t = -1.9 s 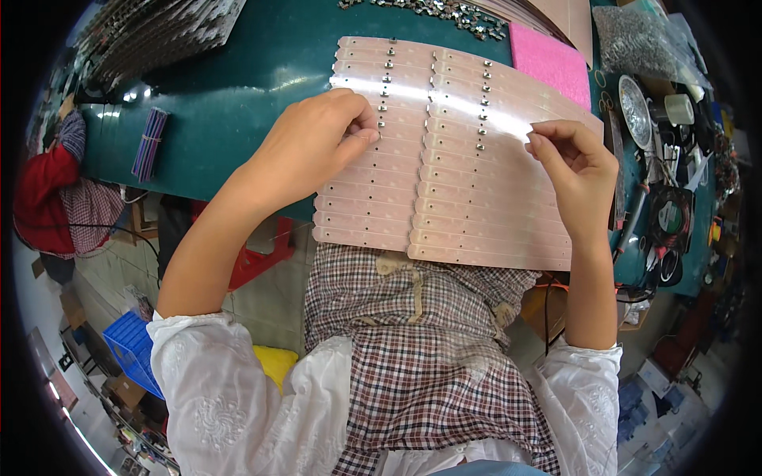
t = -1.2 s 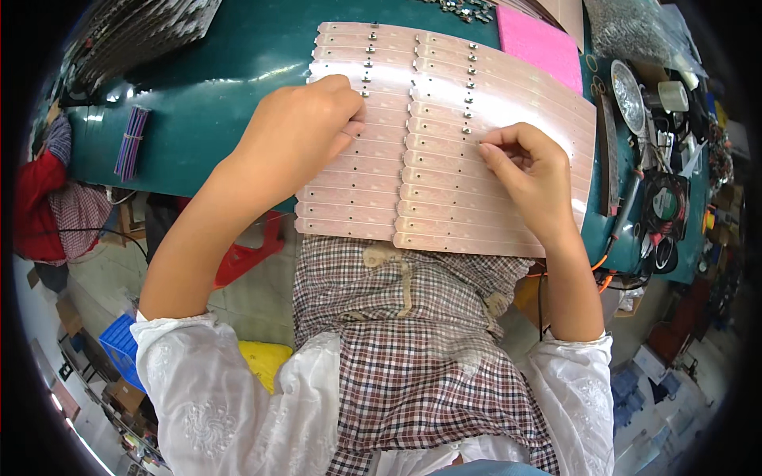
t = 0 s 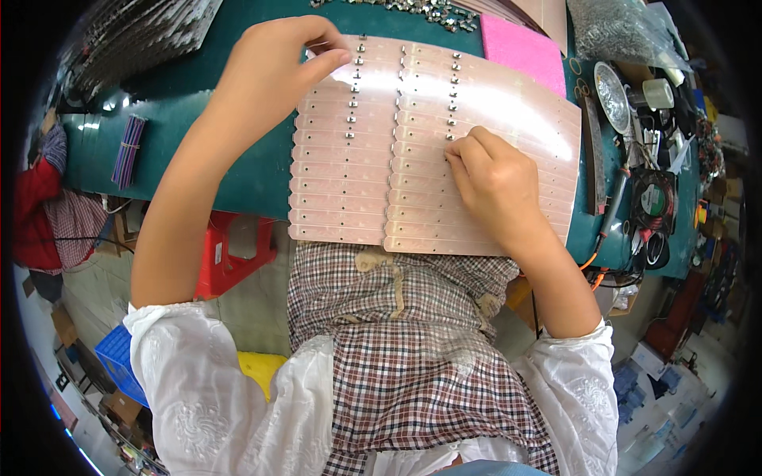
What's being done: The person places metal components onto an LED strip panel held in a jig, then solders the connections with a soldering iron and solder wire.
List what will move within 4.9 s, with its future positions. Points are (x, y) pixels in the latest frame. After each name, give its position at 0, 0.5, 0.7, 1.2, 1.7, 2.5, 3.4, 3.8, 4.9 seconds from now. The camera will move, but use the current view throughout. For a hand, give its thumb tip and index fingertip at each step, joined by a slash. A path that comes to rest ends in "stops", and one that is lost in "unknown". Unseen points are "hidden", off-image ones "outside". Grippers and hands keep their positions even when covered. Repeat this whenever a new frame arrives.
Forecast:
thin solder wire: hidden hidden hidden hidden (268, 233) (327, 156) (345, 173) (354, 181) hidden
left hand: (342, 54)/(335, 45) (421, 23)/(418, 17) (425, 21)/(420, 16) (358, 15)/(351, 12) (337, 155)/(329, 148) (340, 145)/(331, 137) (342, 148)/(335, 140) (339, 153)/(334, 145) (364, 42)/(357, 34)
right hand: (453, 155)/(461, 156) (485, 95)/(491, 91) (470, 40)/(475, 36) (459, 38)/(465, 37) (501, 65)/(498, 56) (498, 151)/(498, 140) (489, 154)/(486, 142) (465, 163)/(468, 157) (455, 174)/(459, 167)

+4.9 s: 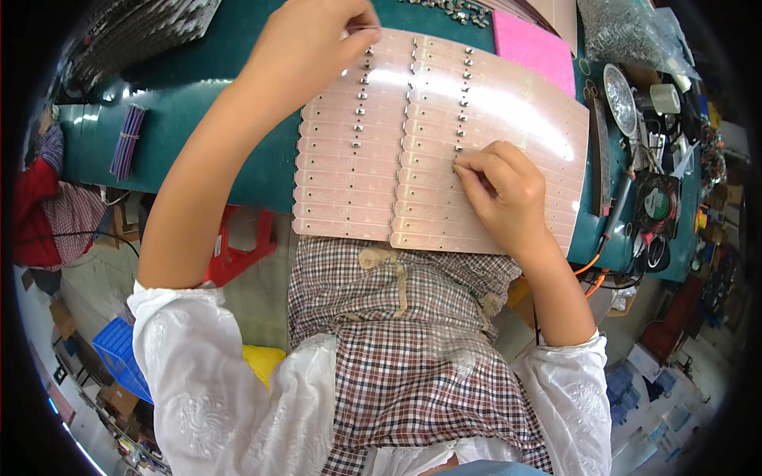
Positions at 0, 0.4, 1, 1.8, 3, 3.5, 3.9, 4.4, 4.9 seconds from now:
left hand: (375, 33)/(367, 25) (423, 4)/outside (384, 37)/(371, 30) (349, 152)/(338, 145) (334, 149)/(330, 137) (334, 94)/(328, 86) (406, 18)/(403, 11) (433, 7)/(425, 1) (340, 166)/(330, 154)
right hand: (463, 171)/(467, 164) (481, 157)/(486, 152) (482, 23)/(488, 24) (535, 104)/(522, 94) (466, 175)/(473, 173) (460, 182)/(466, 178) (461, 185)/(468, 183) (497, 36)/(503, 34) (490, 21)/(498, 21)

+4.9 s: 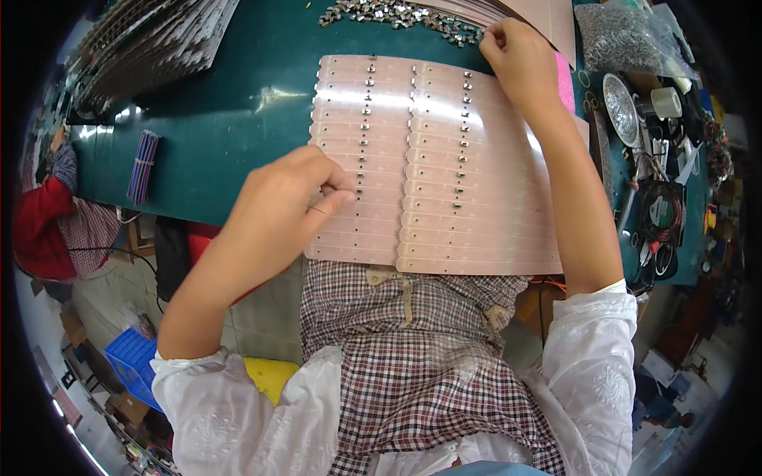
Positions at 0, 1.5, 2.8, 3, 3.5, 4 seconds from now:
left hand: (344, 193)/(335, 182) (349, 202)/(345, 197) (316, 141)/(314, 130) (348, 72)/(343, 62) (401, 24)/(398, 17) (372, 36)/(358, 34)
right hand: (485, 39)/(493, 38) (467, 210)/(470, 204) (466, 219)/(467, 214) (467, 224)/(465, 218) (504, 98)/(509, 93) (471, 40)/(475, 38)

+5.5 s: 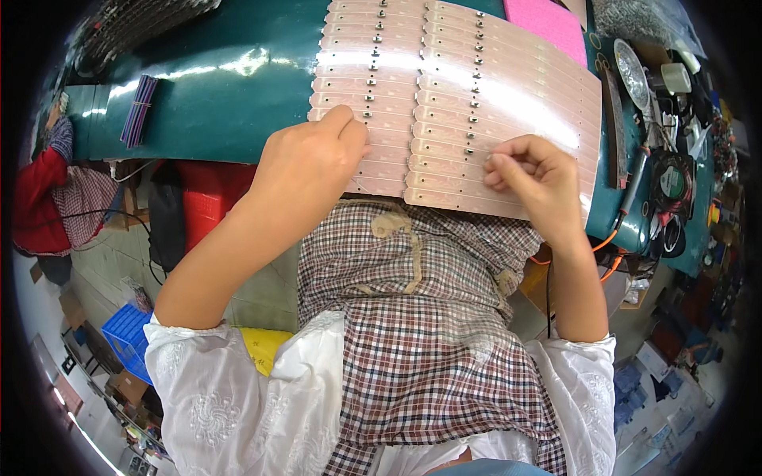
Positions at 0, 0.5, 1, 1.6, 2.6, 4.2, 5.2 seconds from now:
thin solder wire: hidden hidden (330, 174) hidden hidden (360, 204) (328, 193)
left hand: (357, 154)/(349, 146) (356, 150)/(352, 144) (352, 148)/(348, 139) outside (344, 28)/(335, 25) (353, 167)/(348, 160) (341, 159)/(339, 148)
right hand: (496, 158)/(493, 154) (475, 163)/(477, 157) (472, 169)/(475, 162) (473, 179)/(477, 171) outside/(483, 4) (512, 155)/(508, 147) (474, 180)/(477, 174)

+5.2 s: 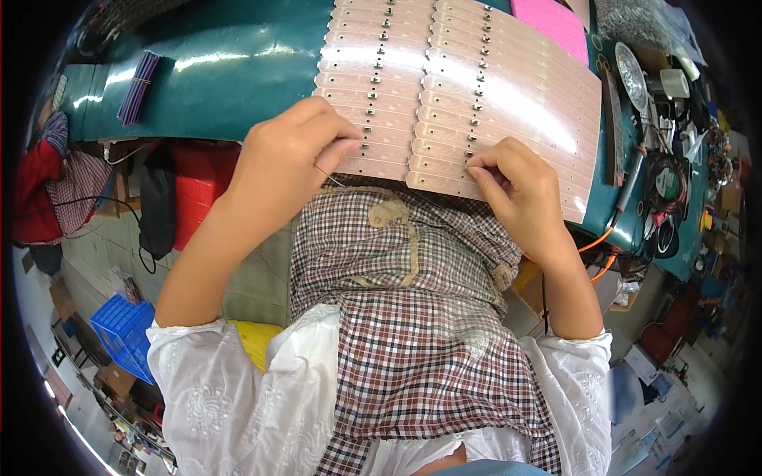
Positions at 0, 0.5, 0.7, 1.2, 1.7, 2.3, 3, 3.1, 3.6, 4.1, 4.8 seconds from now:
thin solder wire: (330, 177) hidden hidden hidden hidden hidden (328, 180) (336, 186) (350, 193) hidden hidden
left hand: (345, 144)/(344, 133) (331, 120)/(326, 110) (327, 92)/(320, 81) outside outside outside (343, 160)/(339, 149) (352, 166)/(348, 156) (357, 165)/(348, 157) (356, 170)/(351, 162) (347, 175)/(350, 166)
right hand: (476, 171)/(479, 166) (472, 180)/(475, 176) (475, 178)/(477, 171) (515, 23)/(517, 19) (488, 2)/(495, 1) outside outside (534, 10)/(528, 3) (547, 83)/(541, 70) (546, 97)/(540, 85) (512, 170)/(509, 158)

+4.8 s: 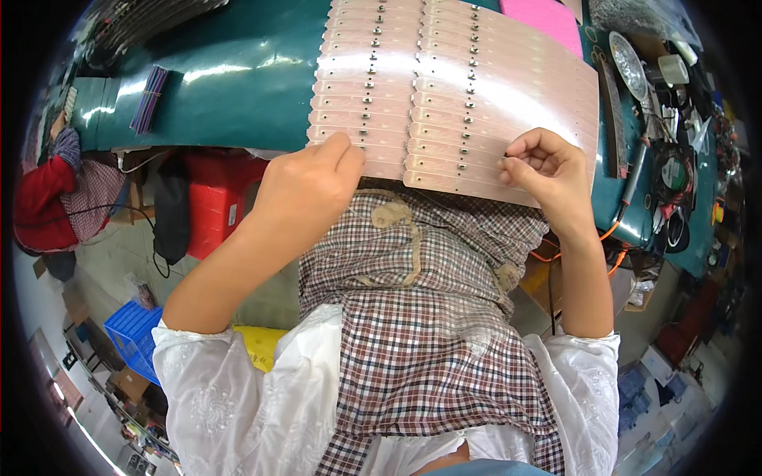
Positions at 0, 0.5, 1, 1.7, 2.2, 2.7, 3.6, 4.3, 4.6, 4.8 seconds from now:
pink LED strip panel: (495, 96) (495, 96) (495, 96) (495, 96) (495, 96) (495, 96) (495, 96) (509, 97) (539, 71) outside
pink LED strip panel: (366, 77) (366, 77) (366, 77) (366, 77) (366, 77) (366, 77) (366, 77) (362, 75) (375, 77) (440, 84)
left hand: (347, 173)/(348, 164) (347, 170)/(349, 161) (335, 172)/(334, 163) (403, 213)/(408, 206) (432, 193)/(445, 208) (436, 190)/(452, 200) (428, 186)/(440, 192) (422, 182)/(433, 182) (427, 182)/(429, 171) (428, 170)/(426, 179)
right hand: (508, 161)/(505, 149) (489, 176)/(488, 170) (471, 179)/(475, 176) (469, 187)/(472, 183) (468, 184)/(473, 179) (472, 186)/(476, 181) (525, 168)/(533, 161) (599, 173)/(592, 163) (646, 167)/(632, 134) (675, 95)/(663, 70)

